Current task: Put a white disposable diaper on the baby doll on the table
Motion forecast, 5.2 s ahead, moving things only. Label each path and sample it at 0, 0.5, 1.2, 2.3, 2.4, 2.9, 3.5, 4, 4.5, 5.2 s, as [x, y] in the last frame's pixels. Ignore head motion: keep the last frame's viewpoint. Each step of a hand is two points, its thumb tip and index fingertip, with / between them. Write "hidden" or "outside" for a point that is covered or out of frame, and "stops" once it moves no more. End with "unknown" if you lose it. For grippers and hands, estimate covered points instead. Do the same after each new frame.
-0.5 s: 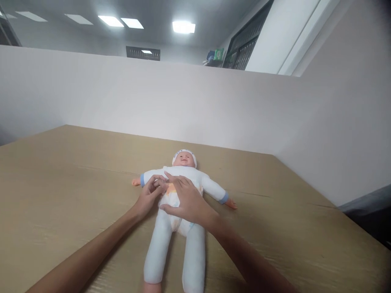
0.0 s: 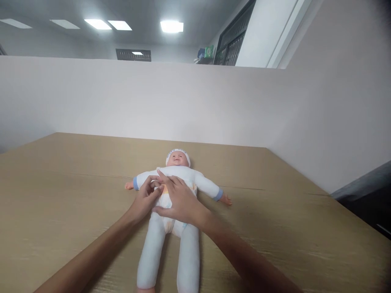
baby doll in white outfit: [174, 198] [174, 198] [174, 198] [174, 198] [174, 198] [174, 198] [174, 198] [175, 197] [176, 206] [172, 194]
left hand: [162, 184]/[162, 180] [166, 185]/[163, 178] [161, 193]/[163, 184] [157, 200]/[168, 191] [157, 200]/[168, 191] [157, 212]/[168, 190] [147, 184]/[144, 171] [153, 182]/[153, 172] [150, 200]/[157, 189] [162, 236]/[163, 232]
right hand: [154, 210]/[157, 171] [160, 208]/[155, 171] [159, 204]/[159, 177] [175, 204]/[165, 196] [174, 202]/[165, 196] [193, 212]/[187, 190] [212, 190]/[215, 174] [204, 186]/[202, 173] [191, 249]/[177, 244] [192, 243]/[189, 227]

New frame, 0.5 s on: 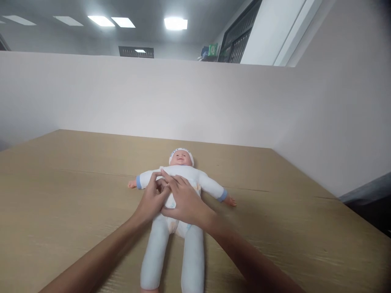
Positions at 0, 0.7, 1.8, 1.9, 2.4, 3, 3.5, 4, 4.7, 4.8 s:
baby doll in white outfit: [178, 198] [178, 198] [178, 198] [178, 198] [178, 198] [178, 198] [179, 196] [181, 206] [176, 194] [178, 193]
left hand: [170, 184]/[167, 177] [165, 192]/[167, 183] [161, 200]/[172, 191] [161, 199]/[172, 191] [161, 212]/[173, 189] [150, 183]/[147, 169] [156, 181]/[156, 171] [153, 199]/[161, 189] [165, 237]/[166, 232] [162, 238]/[168, 231]
right hand: [163, 208]/[160, 170] [163, 204]/[163, 176] [179, 204]/[170, 196] [179, 202]/[170, 196] [198, 213]/[192, 190] [216, 190]/[220, 175] [208, 187]/[206, 173] [197, 251]/[182, 245] [197, 245]/[193, 228] [197, 240]/[191, 227]

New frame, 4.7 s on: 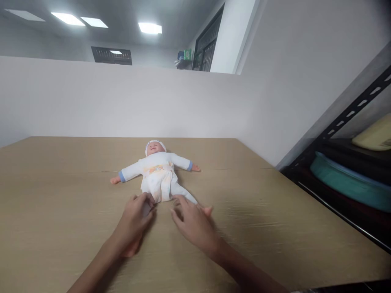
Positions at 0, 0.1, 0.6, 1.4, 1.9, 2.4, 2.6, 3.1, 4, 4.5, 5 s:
left hand: [151, 210]/[152, 207] [149, 211]/[153, 206] [146, 213]/[154, 205] [144, 210]/[151, 200] [159, 201]/[153, 206] [155, 199]/[153, 196] [156, 200]/[151, 199] [156, 204]/[154, 201] [153, 204]/[155, 199] [152, 203]/[155, 194] [150, 199]/[149, 195]
right hand: [175, 210]/[173, 200] [175, 206]/[171, 199] [169, 209]/[168, 201] [169, 210]/[166, 203] [164, 209]/[165, 203] [166, 200]/[170, 199] [167, 201]/[168, 197] [166, 202]/[166, 199] [168, 205]/[168, 200] [168, 201]/[166, 196] [168, 202]/[167, 195]

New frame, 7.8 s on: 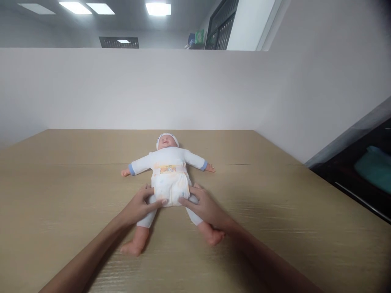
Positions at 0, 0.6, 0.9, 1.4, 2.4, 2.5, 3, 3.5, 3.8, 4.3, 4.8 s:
left hand: [166, 200]/[163, 201] [162, 189]/[161, 200] [161, 186]/[159, 200] [165, 205]/[163, 200] [156, 208]/[158, 201] [155, 209]/[158, 201] [162, 210]/[162, 197] [165, 208]/[163, 201] [163, 206]/[162, 202] [163, 204]/[161, 200] [164, 202]/[161, 204]
right hand: [180, 198]/[179, 196] [181, 187]/[180, 194] [182, 185]/[182, 194] [179, 204]/[180, 196] [185, 206]/[184, 198] [184, 205]/[183, 198] [186, 206]/[185, 198] [181, 210]/[183, 198] [180, 207]/[180, 195] [180, 205]/[182, 197] [180, 200]/[180, 197]

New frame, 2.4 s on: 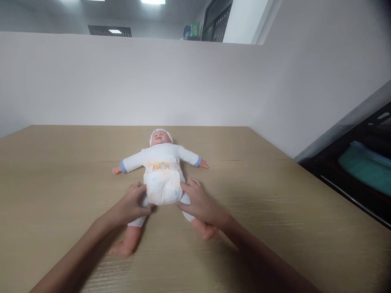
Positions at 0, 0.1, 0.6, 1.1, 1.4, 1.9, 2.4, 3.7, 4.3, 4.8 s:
left hand: [149, 207]/[151, 200] [148, 208]/[151, 200] [154, 209]/[155, 196] [158, 207]/[156, 200] [156, 205]/[155, 201] [156, 203]/[154, 199] [157, 201]/[154, 203] [157, 198]/[156, 197] [151, 194]/[152, 191] [151, 191]/[151, 188]
right hand: [179, 204]/[177, 196] [178, 203]/[177, 196] [179, 204]/[178, 196] [174, 208]/[176, 196] [173, 205]/[173, 193] [173, 203]/[175, 195] [173, 198]/[173, 195] [173, 199]/[172, 193] [173, 202]/[171, 190] [173, 197]/[175, 193]

